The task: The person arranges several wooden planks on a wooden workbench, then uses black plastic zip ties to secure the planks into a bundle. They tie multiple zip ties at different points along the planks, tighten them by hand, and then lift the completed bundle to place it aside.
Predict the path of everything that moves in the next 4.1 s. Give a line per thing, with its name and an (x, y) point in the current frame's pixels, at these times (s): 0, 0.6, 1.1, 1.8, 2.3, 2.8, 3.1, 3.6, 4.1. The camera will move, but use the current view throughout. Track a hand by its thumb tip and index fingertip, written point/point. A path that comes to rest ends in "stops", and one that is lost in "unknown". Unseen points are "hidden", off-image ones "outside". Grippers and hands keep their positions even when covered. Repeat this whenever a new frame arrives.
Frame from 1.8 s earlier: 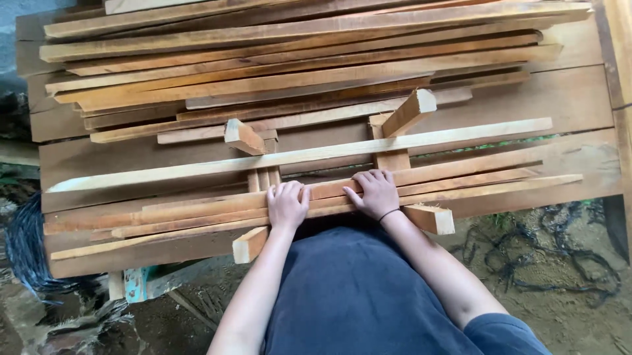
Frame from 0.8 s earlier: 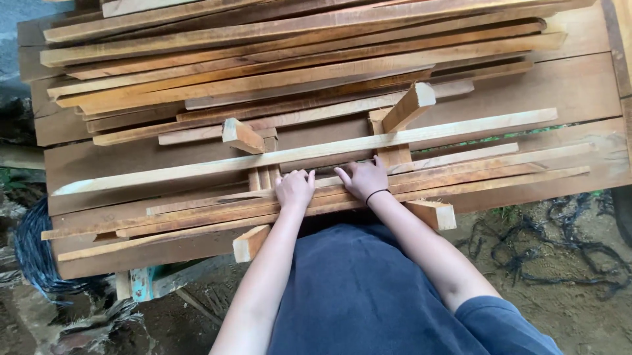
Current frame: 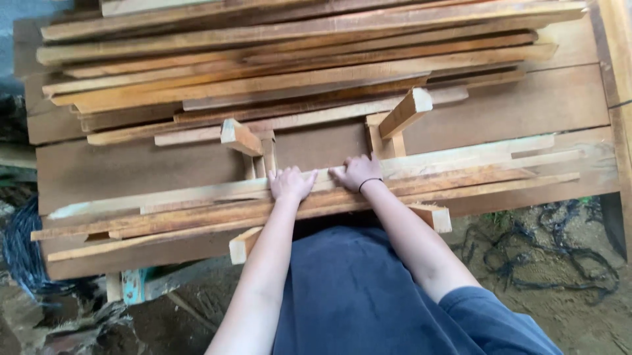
bundle of long wooden planks: (318, 193) (318, 196) (317, 203) (318, 199) (314, 202) (316, 159) (315, 163) (320, 163) (313, 163)
left hand: (315, 172)/(298, 177) (317, 184)/(306, 184) (310, 198)/(306, 189) (304, 212)/(307, 218) (313, 198)/(305, 216) (305, 139)/(301, 164) (334, 172)/(335, 181) (320, 155)/(309, 142) (324, 145)/(329, 146)
right hand: (332, 171)/(346, 170) (341, 180)/(351, 174) (343, 193)/(349, 180) (338, 212)/(344, 174) (352, 216)/(340, 178) (345, 175)/(334, 135) (332, 182)/(334, 142) (335, 157)/(338, 138) (331, 147)/(327, 144)

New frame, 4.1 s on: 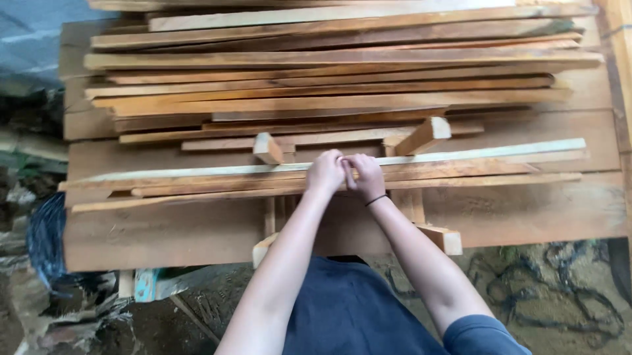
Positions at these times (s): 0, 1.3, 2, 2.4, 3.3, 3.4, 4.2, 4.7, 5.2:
black plastic tie: hidden hidden hidden (90, 229) (97, 215) (97, 218) (218, 212) (278, 206) (289, 206)
left hand: (339, 161)/(343, 162) (91, 253)/(84, 239) (81, 227)/(73, 227) (82, 229)/(83, 228) (104, 240)/(93, 236) (102, 238)/(88, 233) (178, 224)/(176, 222) (219, 200)/(233, 191) (241, 200)/(254, 194)
right hand: (345, 164)/(342, 160) (66, 258)/(64, 253) (78, 231)/(77, 226) (91, 227)/(96, 222) (86, 183)/(88, 187) (83, 175)/(82, 178) (173, 153)/(178, 151) (230, 155)/(236, 158) (222, 151)/(239, 151)

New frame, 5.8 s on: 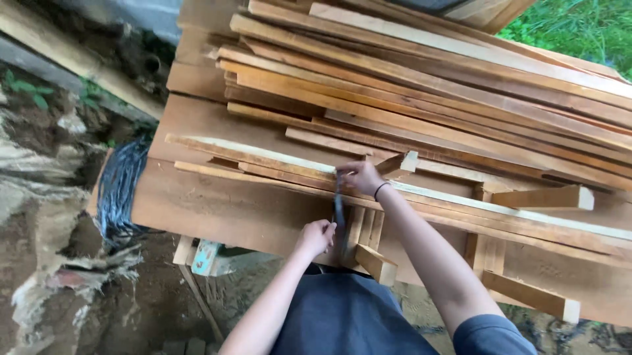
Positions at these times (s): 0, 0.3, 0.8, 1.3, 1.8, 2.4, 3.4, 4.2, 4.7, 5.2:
black plastic tie: (339, 207) (321, 193) (333, 174) (335, 180) (336, 175) (332, 174) stops
left hand: (333, 228)/(333, 237) (330, 215)/(331, 227) (334, 179)/(333, 192) (344, 157)/(337, 168) (332, 138)/(330, 137) (336, 157)/(334, 164) (339, 170)/(337, 169) (336, 173)/(334, 172) (329, 170)/(327, 169) (330, 170)/(330, 173)
right hand: (345, 178)/(340, 169) (333, 177)/(335, 175) (337, 163)/(336, 162) (335, 167)/(340, 173) (336, 167)/(340, 179) (339, 164)/(336, 174) (333, 164)/(333, 172) (337, 177)/(336, 179) (337, 172)/(335, 168) (337, 165)/(339, 169)

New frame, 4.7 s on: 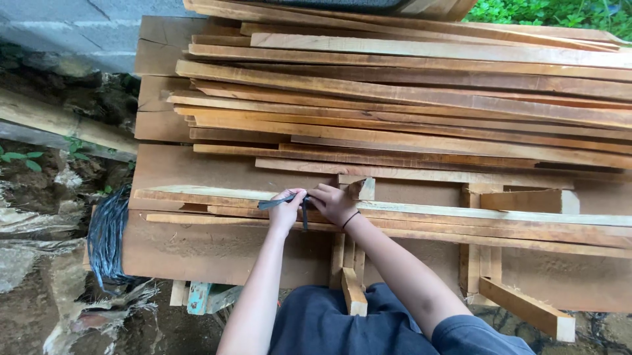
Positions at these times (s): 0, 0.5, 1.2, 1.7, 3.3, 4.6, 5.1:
black plastic tie: (304, 202) (307, 201) (310, 203) (310, 205) (317, 194) (319, 201) (318, 208)
left hand: (306, 193)/(304, 191) (305, 194)/(306, 196) (296, 201)/(297, 202) (303, 213)/(307, 200) (316, 199)/(312, 207) (320, 209)/(315, 216) (318, 213)/(316, 222)
right hand: (310, 197)/(307, 194) (310, 189)/(313, 192) (312, 179)/(315, 183) (312, 179)/(314, 186) (311, 173)/(314, 179) (306, 180)/(312, 187) (308, 194)/(312, 200)

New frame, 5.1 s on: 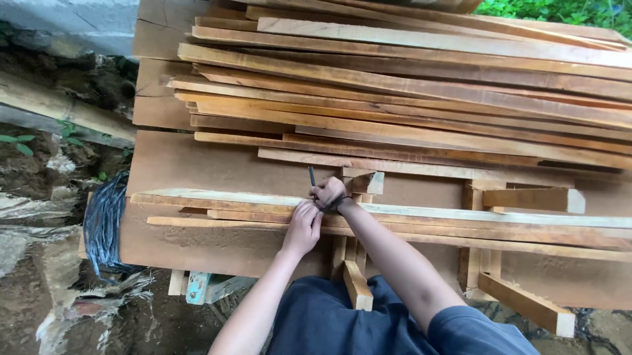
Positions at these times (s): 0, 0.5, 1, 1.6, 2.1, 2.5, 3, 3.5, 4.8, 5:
black plastic tie: (322, 204) (311, 202) (309, 198) (312, 196) (311, 196) (312, 197) (311, 197) (312, 196) (307, 185) (307, 185)
left hand: (323, 210)/(321, 219) (294, 184)/(301, 190) (308, 170)/(312, 177) (303, 203)/(302, 200) (310, 193)/(308, 194) (307, 193)/(307, 194) (312, 190)/(307, 191) (312, 188)/(308, 192) (278, 188)/(272, 182) (259, 206)/(253, 199)
right hand: (311, 189)/(315, 195) (312, 185)/(314, 183) (311, 194)/(311, 197) (311, 190)/(311, 193) (313, 190)/(314, 191) (313, 193)/(308, 188) (317, 196)/(319, 199) (317, 196)/(319, 194) (321, 187)/(327, 198) (311, 187)/(319, 192)

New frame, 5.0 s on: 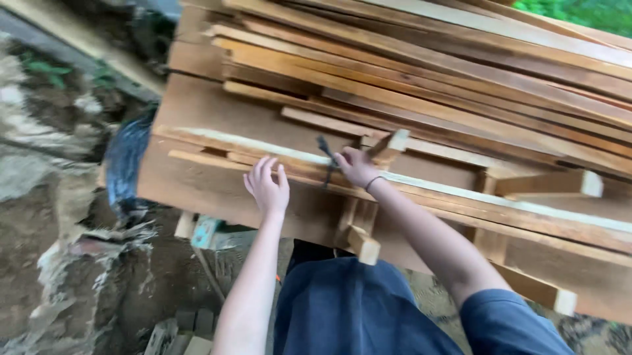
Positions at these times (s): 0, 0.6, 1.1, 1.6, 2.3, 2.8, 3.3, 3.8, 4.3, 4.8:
black plastic tie: hidden hidden hidden (118, 172) (163, 186) (232, 234) (335, 314) (396, 296) (440, 232) (448, 252)
left hand: (280, 167)/(275, 159) (162, 206)/(161, 203) (116, 184)/(115, 181) (118, 174)/(117, 176) (132, 174)/(143, 176) (227, 178)/(235, 176) (333, 227)/(339, 227) (393, 256)/(395, 255) (386, 238)/(387, 232) (377, 233)/(380, 228)
right hand: (332, 158)/(338, 165) (180, 194)/(185, 191) (156, 181)/(161, 179) (143, 174)/(145, 174) (170, 146)/(163, 151) (239, 176)/(228, 180) (363, 243)/(346, 238) (412, 228)/(406, 230) (408, 198)/(406, 198) (400, 202)/(403, 202)

